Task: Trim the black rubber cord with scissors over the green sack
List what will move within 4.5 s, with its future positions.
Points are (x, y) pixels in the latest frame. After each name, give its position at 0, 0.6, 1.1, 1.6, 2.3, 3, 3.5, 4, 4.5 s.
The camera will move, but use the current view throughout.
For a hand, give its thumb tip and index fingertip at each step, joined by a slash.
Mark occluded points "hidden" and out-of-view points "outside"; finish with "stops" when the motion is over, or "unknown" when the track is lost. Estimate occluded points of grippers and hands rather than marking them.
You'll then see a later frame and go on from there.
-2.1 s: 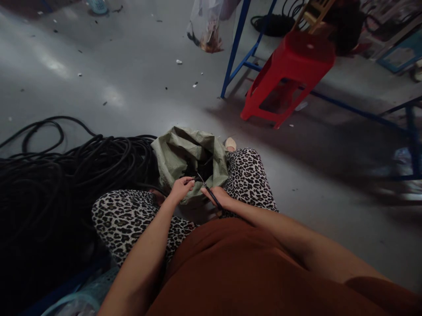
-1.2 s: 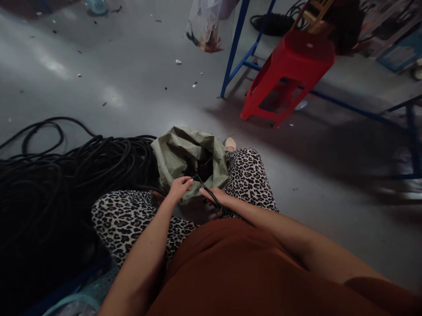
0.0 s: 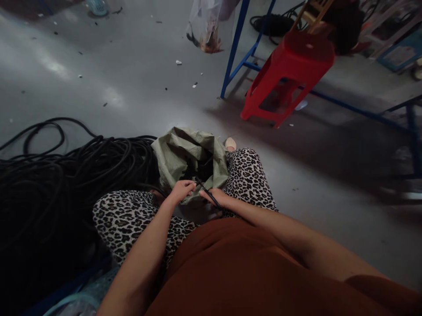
left hand: (197, 185)/(196, 189) (196, 184)/(196, 185) (194, 183)/(193, 181) (191, 184)/(192, 183) (191, 182)/(192, 181) (192, 182)/(192, 181) (195, 185)/(195, 183) stops

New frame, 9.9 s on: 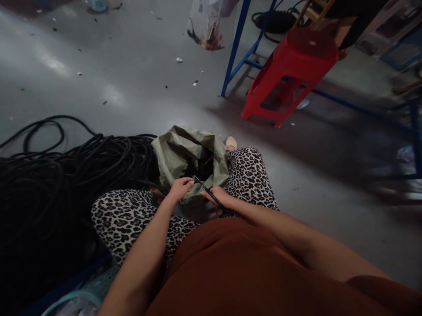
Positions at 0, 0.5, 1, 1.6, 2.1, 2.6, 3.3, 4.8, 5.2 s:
right hand: (199, 195)/(209, 201) (199, 191)/(210, 199) (199, 190)/(205, 198) (197, 193)/(203, 201) (196, 193)/(201, 201) (197, 192)/(203, 202) (196, 189)/(205, 199) (198, 187)/(201, 196) (198, 188)/(202, 197)

